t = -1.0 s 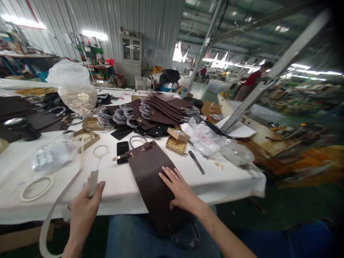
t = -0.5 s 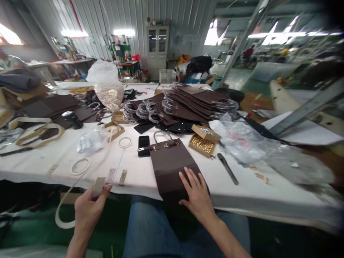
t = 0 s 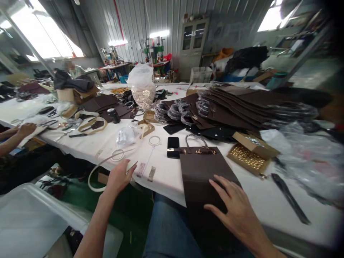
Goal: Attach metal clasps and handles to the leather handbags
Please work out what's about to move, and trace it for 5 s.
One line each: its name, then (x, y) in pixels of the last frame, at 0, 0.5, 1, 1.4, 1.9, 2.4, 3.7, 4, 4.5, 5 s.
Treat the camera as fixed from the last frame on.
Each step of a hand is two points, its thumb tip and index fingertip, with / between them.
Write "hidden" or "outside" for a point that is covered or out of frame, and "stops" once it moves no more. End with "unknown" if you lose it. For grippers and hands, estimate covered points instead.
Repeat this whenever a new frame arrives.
long beige strap: (105, 162) (115, 156) (128, 154) (138, 157) (149, 161) stops
thin white tape roll: (155, 140) (155, 140) (153, 144) (193, 152) (196, 170) (194, 168) hidden (150, 156) (147, 156) (147, 157)
left hand: (133, 167)/(131, 165) (138, 145)/(136, 151) (141, 149)/(148, 158) (156, 140)/(158, 151) (208, 191)/(204, 176) (206, 179)/(204, 177) (175, 153)/(176, 153) (159, 157)/(158, 144) (164, 160)/(164, 153) (194, 166)/(195, 163)
right hand: (209, 201)/(211, 181) (179, 170)/(177, 163) (155, 146)/(153, 149) (196, 163)/(192, 159) (206, 179)/(209, 170) (212, 174)/(209, 176) (225, 171)/(222, 172) (208, 161)/(206, 161) (207, 153)/(204, 146) (204, 152)/(201, 146)

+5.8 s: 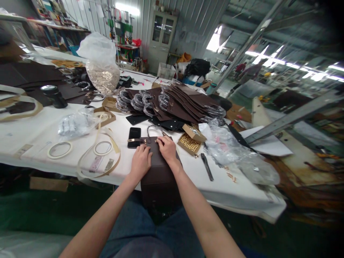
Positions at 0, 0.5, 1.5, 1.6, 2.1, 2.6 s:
right hand: (159, 140)/(157, 139) (159, 140)/(157, 140) (158, 139)/(157, 140) (158, 139)/(156, 140) (160, 143)/(157, 144) (172, 154)/(184, 146)

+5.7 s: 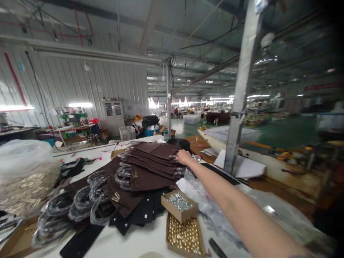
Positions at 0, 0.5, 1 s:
brown leather handbag panel with wrapped handles: (156, 150) (151, 142) outside
right hand: (178, 157)/(179, 157) (172, 139)/(176, 141) unknown

